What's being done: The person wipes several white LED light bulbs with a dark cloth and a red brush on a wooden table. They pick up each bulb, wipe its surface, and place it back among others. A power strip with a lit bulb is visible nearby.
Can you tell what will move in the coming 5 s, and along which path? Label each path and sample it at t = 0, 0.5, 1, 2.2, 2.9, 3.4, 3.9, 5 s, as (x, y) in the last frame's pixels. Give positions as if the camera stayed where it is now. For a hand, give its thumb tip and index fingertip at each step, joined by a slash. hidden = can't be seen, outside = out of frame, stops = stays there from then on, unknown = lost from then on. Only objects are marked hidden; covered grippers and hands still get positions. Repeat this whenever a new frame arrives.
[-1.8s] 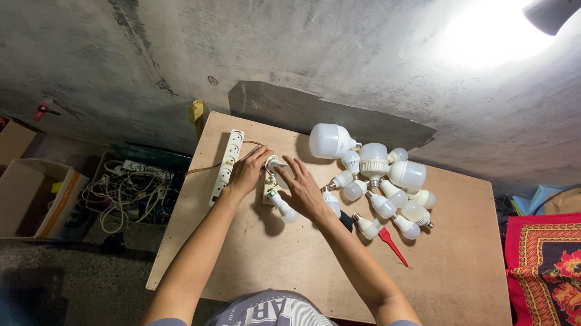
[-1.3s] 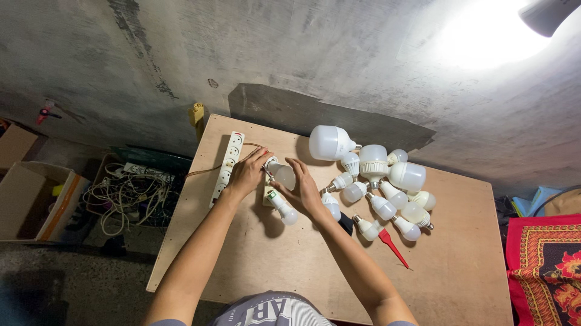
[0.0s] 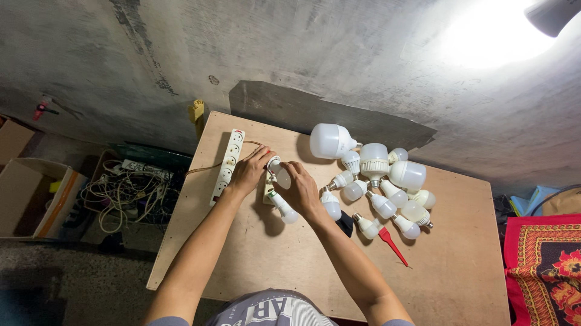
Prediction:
left hand: (261, 163)/(272, 153) (259, 150)/(263, 141) (271, 152)/(271, 157) (268, 152)/(270, 160) (262, 152)/(259, 162) (262, 166)/(270, 151) (262, 167)/(268, 146) (262, 165)/(270, 150)

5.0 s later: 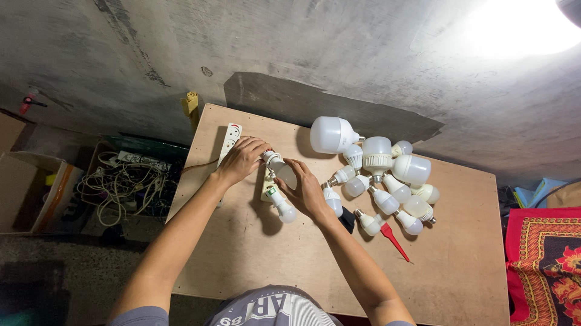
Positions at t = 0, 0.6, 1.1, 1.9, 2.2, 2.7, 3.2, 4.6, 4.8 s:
left hand: (260, 163)/(268, 147) (265, 166)/(264, 137) (264, 161)/(263, 132) (265, 167)/(263, 151) (264, 167)/(264, 150) (259, 167)/(267, 150) (262, 167)/(269, 145) (253, 157)/(262, 133) (262, 164)/(264, 137)
right hand: (276, 181)/(285, 159) (288, 151)/(284, 144) (272, 152)/(276, 159) (277, 150)/(272, 153) (277, 151)/(273, 154) (294, 140)/(292, 136) (303, 141)/(302, 136) (271, 159)/(266, 153) (272, 156)/(268, 150)

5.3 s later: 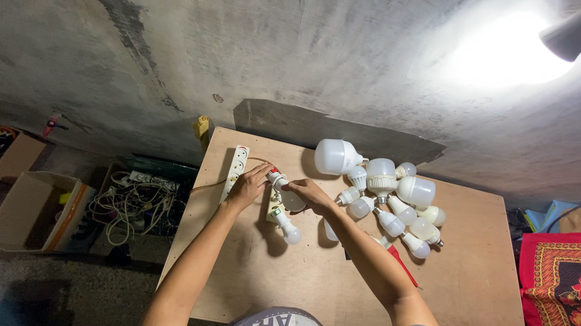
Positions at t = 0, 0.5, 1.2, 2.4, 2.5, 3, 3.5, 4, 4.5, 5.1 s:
round white LED bulb: (291, 197) (287, 191) (285, 192) (281, 196) (281, 197) (284, 196) (284, 197) (283, 198) (291, 201) (346, 188)
left hand: (265, 184)/(270, 164) (265, 186)/(269, 165) (263, 186)/(265, 163) (262, 186)/(265, 164) (261, 186)/(265, 164) (261, 186)/(264, 164) (260, 186)/(264, 164) (260, 186)/(263, 163) (259, 185)/(261, 164) (298, 185)/(296, 166)
right hand: (285, 185)/(285, 189) (275, 193)/(292, 172) (272, 201)/(289, 172) (276, 207)/(282, 183) (273, 207)/(284, 179) (277, 203)/(281, 183) (291, 185)/(281, 186) (270, 211)/(289, 178) (283, 214)/(290, 185) (333, 192)/(349, 178)

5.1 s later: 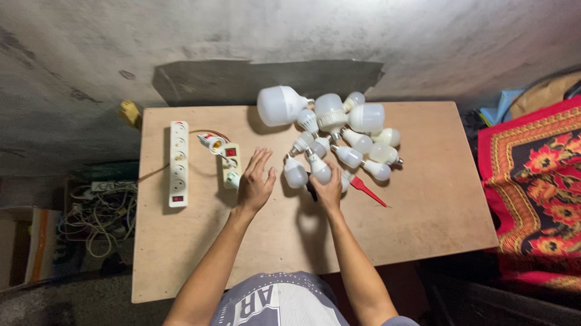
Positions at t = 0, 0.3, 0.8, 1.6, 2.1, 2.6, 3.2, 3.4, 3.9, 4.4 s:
round white LED bulb: (319, 168) (335, 153) (330, 166) (378, 226) stops
white LED bulb with ribbed collar: (319, 148) (319, 148) (319, 148) (327, 169) (334, 184) (324, 174) (335, 177) (343, 180) (351, 182) (355, 182)
red-handled brush: (363, 187) (363, 187) hidden hidden hidden (337, 182) (374, 188) (364, 192) (375, 192) (376, 188)
left hand: (272, 170)/(269, 151) (291, 180)/(288, 162) (299, 181)/(295, 163) (303, 190)/(299, 178) (330, 196)/(320, 177) (311, 179)/(307, 167) (324, 179)/(321, 169) (329, 177)/(330, 168) (338, 175)/(340, 165) (345, 173)/(347, 158)
right hand: (311, 176)/(327, 162) (330, 165)/(338, 142) (325, 176)/(331, 154) (323, 178)/(334, 163) (353, 184)/(340, 182) (343, 192)/(345, 182) (383, 200)/(382, 189) (376, 202)/(368, 192) (385, 200)/(378, 198) (385, 196)/(379, 193)

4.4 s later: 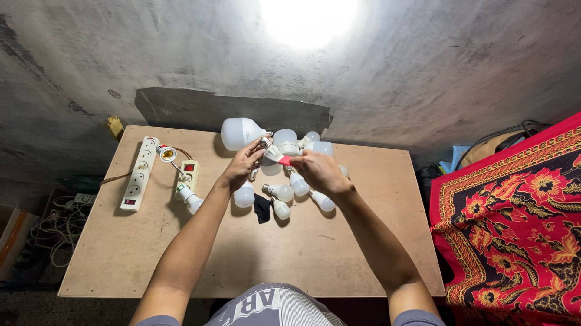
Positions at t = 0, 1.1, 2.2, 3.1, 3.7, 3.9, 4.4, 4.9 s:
red-handled brush: (284, 159) (288, 159) (290, 160) (304, 148) (296, 151) (286, 162) (285, 163) (296, 154)
left hand: (263, 150)/(268, 137) (266, 148)/(272, 137) (266, 151)/(265, 144) (253, 149)/(257, 147) (254, 155)/(262, 156) stops
right hand: (294, 167)/(291, 165) (297, 165)/(290, 160) (299, 167)/(293, 165) (313, 159)/(308, 149) (306, 162)/(300, 145) (293, 169)/(285, 157) (290, 172)/(285, 155) (302, 166)/(300, 149)

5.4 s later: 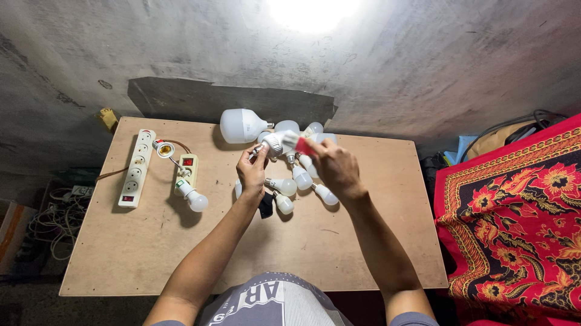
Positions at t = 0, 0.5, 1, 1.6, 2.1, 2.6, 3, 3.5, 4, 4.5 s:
white LED bulb with ribbed collar: (276, 145) (276, 147) (273, 148) (271, 150) (269, 150) (267, 151) (266, 150) (266, 153) stops
red-handled brush: (303, 146) (308, 144) (307, 151) (300, 146) (304, 152) (303, 159) (290, 165) (284, 164) (282, 158) (288, 149)
left hand: (264, 147)/(263, 145) (263, 148)/(262, 145) (262, 145)/(261, 140) (262, 144)/(261, 137) (261, 142)/(262, 136) (262, 142)/(262, 133) (261, 140)/(259, 131) (260, 141)/(263, 130) (261, 137)/(262, 126) (263, 137)/(266, 132)
right hand: (310, 154)/(307, 141) (316, 151)/(313, 142) (313, 156)/(314, 156) (308, 155)/(306, 150) (312, 157)/(311, 156) (312, 161)/(305, 162) (295, 171)/(293, 168) (289, 168)/(289, 167) (290, 164)/(287, 164) (296, 155)/(292, 151)

